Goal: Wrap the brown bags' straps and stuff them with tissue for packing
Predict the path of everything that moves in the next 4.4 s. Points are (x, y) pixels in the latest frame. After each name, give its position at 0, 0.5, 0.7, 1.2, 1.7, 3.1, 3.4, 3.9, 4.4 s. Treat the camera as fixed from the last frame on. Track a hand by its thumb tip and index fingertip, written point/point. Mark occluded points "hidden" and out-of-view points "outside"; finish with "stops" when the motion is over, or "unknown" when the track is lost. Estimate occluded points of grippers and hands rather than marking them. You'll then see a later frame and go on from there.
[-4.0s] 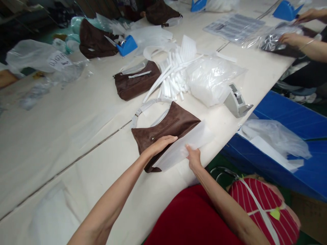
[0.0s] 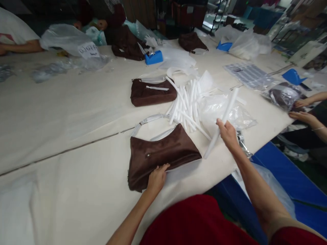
wide white tissue sheet: (183, 170) (184, 170) (183, 171) (183, 177) hidden hidden hidden hidden hidden
white rolled tissue stick: (221, 123) (183, 180) (182, 170) (181, 175) hidden hidden hidden hidden hidden
long translucent tissue strip: (162, 135) (162, 135) (162, 135) (162, 135) (162, 135) (161, 134) (157, 134) (166, 151) (166, 151)
left hand: (162, 173)/(170, 165) (167, 169)/(171, 164) (167, 171)/(171, 166) (166, 177)/(173, 169) (171, 181)/(174, 171) (170, 182)/(174, 169) (171, 181)/(174, 169) (173, 181)/(174, 168) (172, 179)/(170, 163)
right hand: (218, 120)/(216, 125) (183, 176)/(186, 181) (173, 172)/(175, 175) (174, 179)/(176, 185) (179, 183)/(173, 171) (158, 124)/(160, 124) (158, 127)/(157, 127) (174, 164)/(165, 161) (172, 163)/(165, 161)

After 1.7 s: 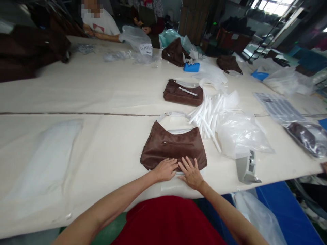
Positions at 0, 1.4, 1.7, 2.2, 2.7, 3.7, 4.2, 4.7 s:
long translucent tissue strip: (178, 131) (177, 129) (176, 127) (177, 145) (177, 144) (177, 181) (177, 154) (174, 153)
left hand: (174, 171)/(179, 163) (172, 172)/(180, 162) (173, 171)/(180, 161) (176, 171)/(180, 161) (176, 169)/(178, 155) (176, 169)/(178, 156) (170, 164)/(176, 157) (170, 160)/(173, 157)
right hand: (179, 177)/(178, 163) (178, 119)/(179, 120) (180, 121)/(178, 121) (181, 157)/(175, 152) (180, 156)/(174, 152) (183, 187)/(176, 183) (184, 155)/(183, 159) (181, 150)/(181, 155)

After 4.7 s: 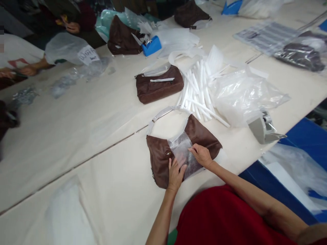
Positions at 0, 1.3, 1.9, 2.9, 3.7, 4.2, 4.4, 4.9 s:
long translucent tissue strip: (184, 153) (183, 152) (184, 147) (182, 144) (185, 153) stops
left hand: (184, 165)/(186, 159) (187, 151)/(183, 141) (188, 149)/(183, 138) (188, 149)/(181, 140) (189, 152)/(184, 142) (190, 153)/(184, 144) (189, 153)/(183, 144) (187, 153)/(182, 143)
right hand: (189, 148)/(192, 152) (199, 139)/(200, 147) (280, 129)/(278, 132) (282, 141)/(283, 146) (189, 145)/(191, 146) (183, 140)/(181, 140) (181, 134)/(180, 130) (190, 154)/(183, 143)

